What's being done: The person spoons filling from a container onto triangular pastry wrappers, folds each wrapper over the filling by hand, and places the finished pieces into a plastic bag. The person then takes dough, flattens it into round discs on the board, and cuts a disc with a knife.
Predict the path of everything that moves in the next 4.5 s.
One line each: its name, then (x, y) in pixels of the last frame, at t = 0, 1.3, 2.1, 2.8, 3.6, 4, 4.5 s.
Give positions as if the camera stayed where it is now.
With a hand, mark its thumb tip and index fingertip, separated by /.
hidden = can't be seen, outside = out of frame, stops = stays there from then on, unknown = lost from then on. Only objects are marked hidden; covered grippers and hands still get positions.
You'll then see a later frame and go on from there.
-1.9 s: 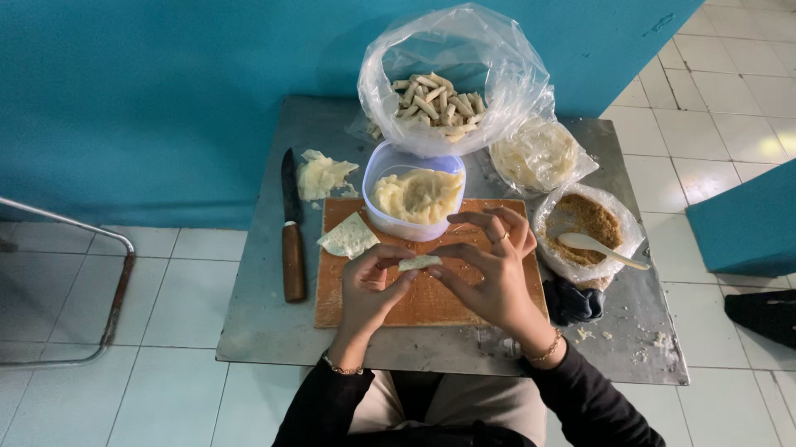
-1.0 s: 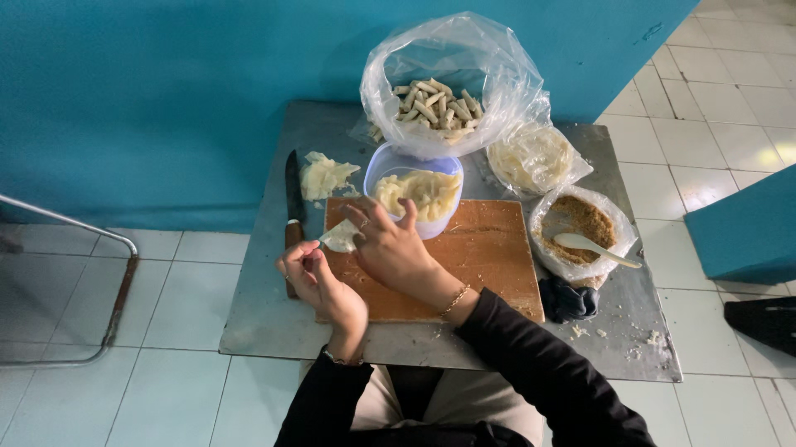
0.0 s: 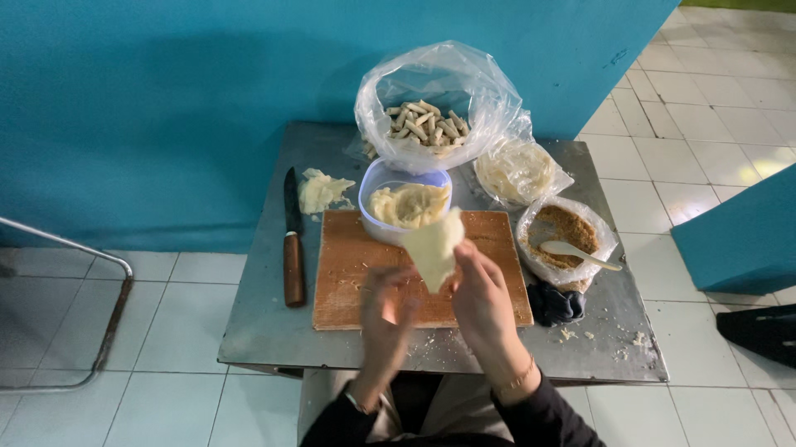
triangular pastry wrapper: (434, 247) (458, 291) (465, 283) stops
triangular pastry wrapper: hidden (426, 308) (417, 298) (421, 309) (425, 306) (418, 326) (422, 327)
left hand: (418, 299)/(412, 278) (423, 305)/(417, 290) (403, 309)/(402, 280) (418, 326)/(410, 296) (421, 329)/(414, 297) (404, 324)/(405, 312) (417, 327)/(415, 322)
right hand: (463, 254)/(446, 247) (472, 291)/(465, 293) (439, 323)/(442, 295) (431, 328)/(431, 314) (435, 319)/(437, 309) (436, 316)/(430, 311) (430, 321)/(431, 309)

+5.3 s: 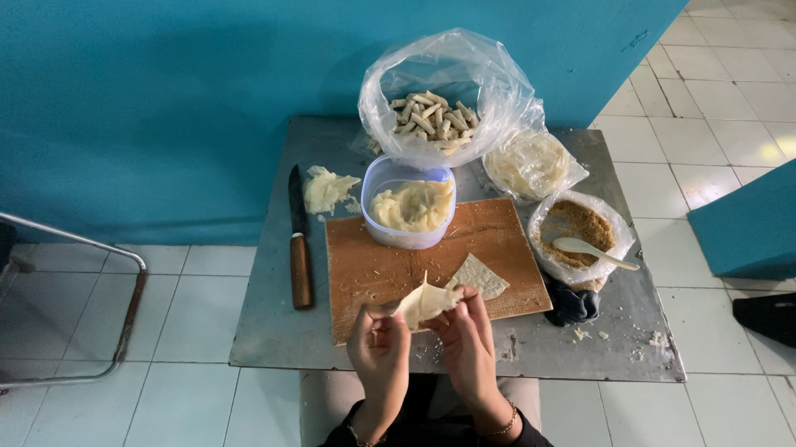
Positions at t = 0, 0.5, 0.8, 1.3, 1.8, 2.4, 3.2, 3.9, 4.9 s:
triangular pastry wrapper: (425, 304) (430, 333) (439, 329) (432, 319) (437, 344) (429, 323) (409, 327) (405, 310) (390, 291)
triangular pastry wrapper: hidden hidden hidden hidden hidden hidden (456, 324) (505, 325) (427, 270)
left hand: (402, 316)/(400, 321) (444, 328)/(420, 317) (442, 334)/(428, 309) (429, 323)/(421, 314) (429, 326)/(428, 325) (421, 326)/(415, 327) (391, 317)/(389, 321) (396, 290)/(386, 266) (418, 318)/(414, 310)
right hand: (462, 307)/(452, 294) (433, 330)/(435, 313) (446, 323)/(444, 319) (450, 311)/(445, 305) (443, 316)/(446, 309) (443, 321)/(445, 308) (467, 313)/(473, 314) (524, 299)/(507, 295) (434, 267)/(432, 247)

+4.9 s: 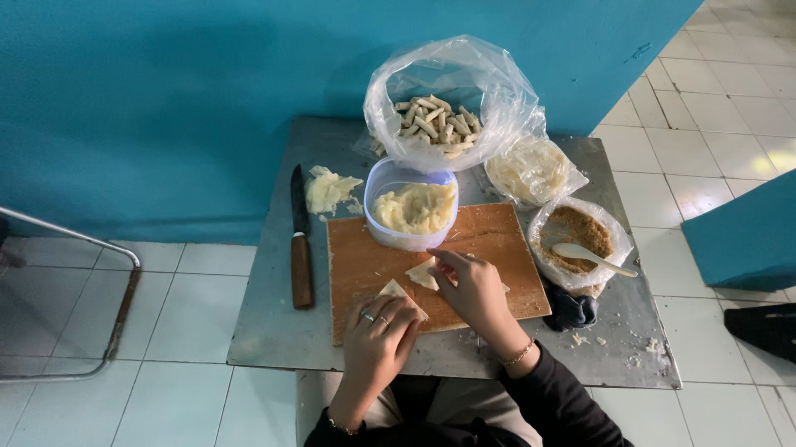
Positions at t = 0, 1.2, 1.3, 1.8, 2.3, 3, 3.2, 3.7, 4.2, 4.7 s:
left hand: (415, 321)/(412, 312) (417, 324)/(416, 308) (417, 323)/(417, 307) (417, 324)/(418, 307) (427, 327)/(417, 302) (426, 324)/(414, 295) (426, 323)/(414, 295) (429, 326)/(416, 299) (428, 325)/(416, 296) (429, 323)/(417, 283)
right hand: (432, 271)/(430, 251) (441, 271)/(435, 259) (442, 270)/(438, 259) (455, 273)/(454, 253) (453, 301)/(448, 273) (455, 283)/(449, 269) (453, 248)/(454, 221) (428, 241)/(437, 198) (413, 216)/(406, 200) (429, 198)/(421, 184)

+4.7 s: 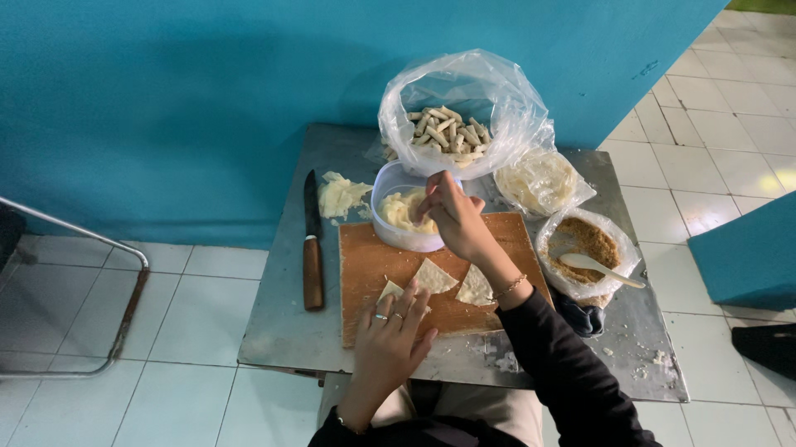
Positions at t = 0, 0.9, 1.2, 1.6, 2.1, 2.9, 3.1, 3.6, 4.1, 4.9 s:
left hand: (434, 331)/(423, 291) (432, 331)/(422, 288) (435, 332)/(422, 289) (436, 334)/(424, 291) (437, 333)/(425, 291) (440, 337)/(427, 294) (440, 335)/(426, 293) (437, 333)/(426, 289) (436, 334)/(423, 290) (401, 335)/(396, 316)
right hand: (436, 207)/(429, 192) (452, 299)/(434, 271) (457, 296)/(437, 261) (453, 297)/(427, 264) (461, 290)/(444, 265) (459, 299)/(443, 273) (457, 293)/(444, 265) (467, 247)/(450, 226) (415, 215)/(416, 211) (419, 312)/(393, 285)

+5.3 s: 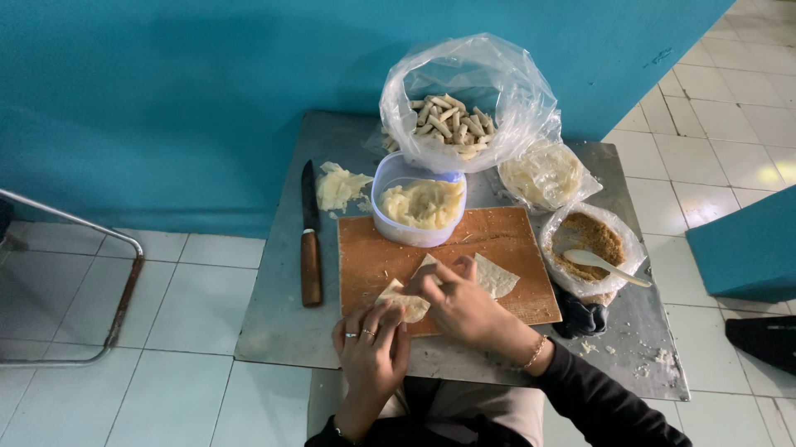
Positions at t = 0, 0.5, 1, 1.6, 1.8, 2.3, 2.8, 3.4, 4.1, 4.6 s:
left hand: (401, 324)/(398, 308) (402, 325)/(401, 309) (405, 326)/(401, 310) (405, 325)/(402, 309) (403, 324)/(401, 308) (403, 324)/(400, 309) (413, 325)/(406, 306) (484, 331)/(475, 294) stops
right hand: (434, 309)/(405, 286) (434, 308)/(405, 283) (431, 312)/(399, 283) (434, 305)/(404, 284) (433, 303)/(401, 274) (436, 300)/(409, 277) (510, 269)/(491, 249) (509, 290)/(486, 271) (516, 288)/(481, 260) (514, 292)/(497, 269)

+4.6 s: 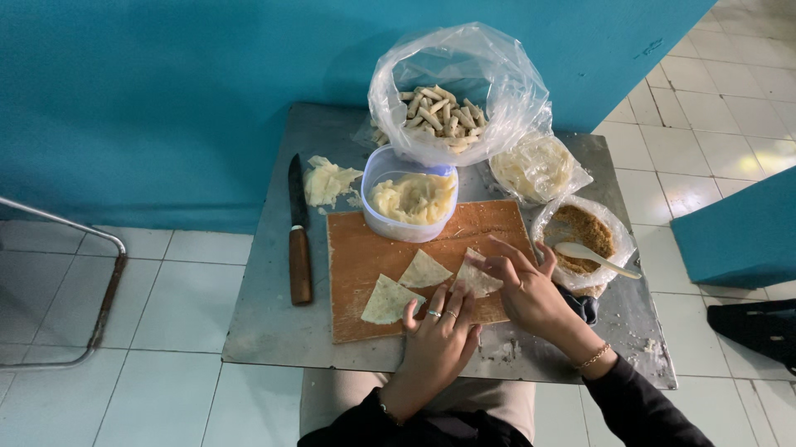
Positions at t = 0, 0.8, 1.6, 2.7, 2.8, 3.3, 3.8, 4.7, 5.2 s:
right hand: (505, 284)/(488, 262) (512, 275)/(488, 255) (478, 266)/(479, 235) (480, 252)/(462, 230) (483, 246)/(464, 217) (488, 252)/(466, 234) (482, 263)/(461, 235) (570, 324)/(579, 300) (603, 301)/(622, 270)

